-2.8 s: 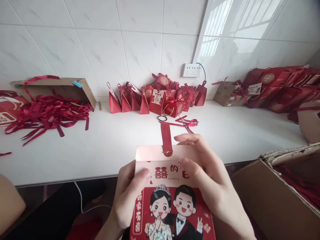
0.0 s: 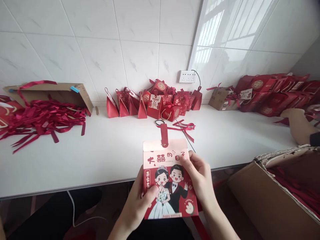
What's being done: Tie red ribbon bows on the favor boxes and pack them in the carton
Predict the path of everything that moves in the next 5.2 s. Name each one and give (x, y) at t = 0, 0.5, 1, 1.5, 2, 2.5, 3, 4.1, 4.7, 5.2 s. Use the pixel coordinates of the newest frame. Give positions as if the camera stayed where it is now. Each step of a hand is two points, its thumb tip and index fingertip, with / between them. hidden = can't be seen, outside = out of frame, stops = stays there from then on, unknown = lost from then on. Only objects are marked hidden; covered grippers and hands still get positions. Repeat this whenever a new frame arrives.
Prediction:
red favor box with bride and groom cartoon: (168, 180) (172, 200) (174, 199) (165, 157) stops
left hand: (158, 182)/(159, 161) (160, 204)/(156, 167) (159, 205)/(158, 168) (154, 163)/(153, 142) (165, 136)/(166, 135) (165, 140)/(171, 132) (165, 140)/(170, 132) (165, 140)/(171, 134) (164, 142)/(173, 135) (166, 140)/(172, 135)
right hand: (181, 156)/(182, 167) (190, 168)/(196, 184) (192, 170)/(197, 185) (179, 150)/(179, 142) (171, 139)/(169, 138) (171, 140)/(171, 140) (172, 140)/(172, 141) (171, 127)/(169, 128) (170, 133)/(170, 131) (170, 139)/(170, 135)

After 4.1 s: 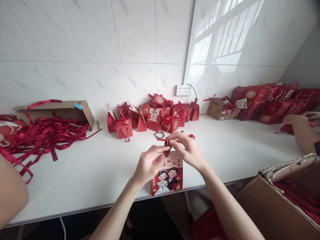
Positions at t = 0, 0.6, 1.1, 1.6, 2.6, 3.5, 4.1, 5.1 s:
red favor box with bride and groom cartoon: (167, 175) (166, 176) (167, 175) (167, 176) outside outside outside (190, 237)
left hand: (165, 155)/(171, 149) (164, 157)/(172, 149) (166, 155)/(172, 149) (164, 155)/(171, 152) (173, 175)/(164, 167) (173, 172)/(177, 154) (173, 175)/(180, 158) (176, 173)/(180, 156)
right hand: (170, 141)/(168, 142) (169, 148)/(169, 145) (169, 154)/(170, 149) (170, 154)/(169, 149) (187, 169)/(192, 171) (189, 168)/(187, 164) (182, 172)/(185, 165) (187, 170)/(186, 166)

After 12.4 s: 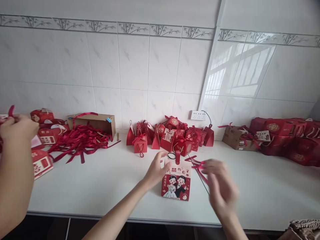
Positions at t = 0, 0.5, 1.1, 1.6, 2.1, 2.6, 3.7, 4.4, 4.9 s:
red favor box with bride and groom cartoon: (177, 181) (176, 179) (166, 168) (168, 170) (172, 180) (173, 178) (175, 171) (174, 152) (171, 151)
left hand: (170, 163)/(168, 154) (175, 159)/(173, 153) (165, 153)/(165, 155) (166, 156)/(168, 156) (169, 156)/(172, 153) (170, 159)/(170, 152) (166, 155)/(166, 150) (168, 156)/(159, 144) (164, 152)/(157, 144)
right hand: (208, 175)/(201, 174) (181, 161)/(180, 159) (170, 156)/(169, 155) (171, 156)/(171, 158) (174, 155)/(175, 158) (175, 156)/(177, 158) (183, 151)/(186, 150) (188, 146)/(185, 146) (182, 150)/(178, 148)

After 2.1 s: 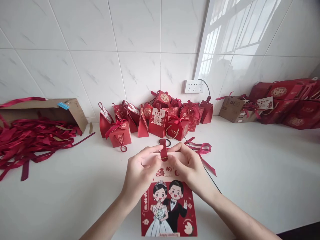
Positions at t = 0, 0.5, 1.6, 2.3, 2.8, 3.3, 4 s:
red favor box with bride and groom cartoon: (167, 198) (168, 201) (170, 180) (166, 145) (162, 144) (169, 151) (167, 181)
left hand: (160, 154)/(163, 146) (160, 160)/(159, 147) (154, 155)/(153, 143) (158, 154)/(142, 135) (149, 149)/(137, 135) (144, 144)/(151, 141) (154, 159)/(162, 159)
right hand: (168, 152)/(169, 155) (169, 156)/(172, 155) (182, 143)/(185, 140) (188, 132)/(182, 132) (178, 139)/(172, 136) (175, 139)/(172, 142) (180, 154)/(183, 159)

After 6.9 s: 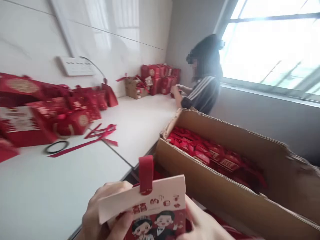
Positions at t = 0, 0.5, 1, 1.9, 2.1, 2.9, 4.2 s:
red favor box with bride and groom cartoon: (149, 220) (223, 204) (262, 196) hidden hidden hidden hidden
small red favor box with ribbon bow and loop: outside outside outside outside outside outside (77, 193)
left hand: (124, 205)/(130, 192) (193, 157)/(193, 155) (192, 163)/(188, 158) (187, 163)/(188, 152) (112, 153)/(112, 140) outside (41, 183)/(34, 201)

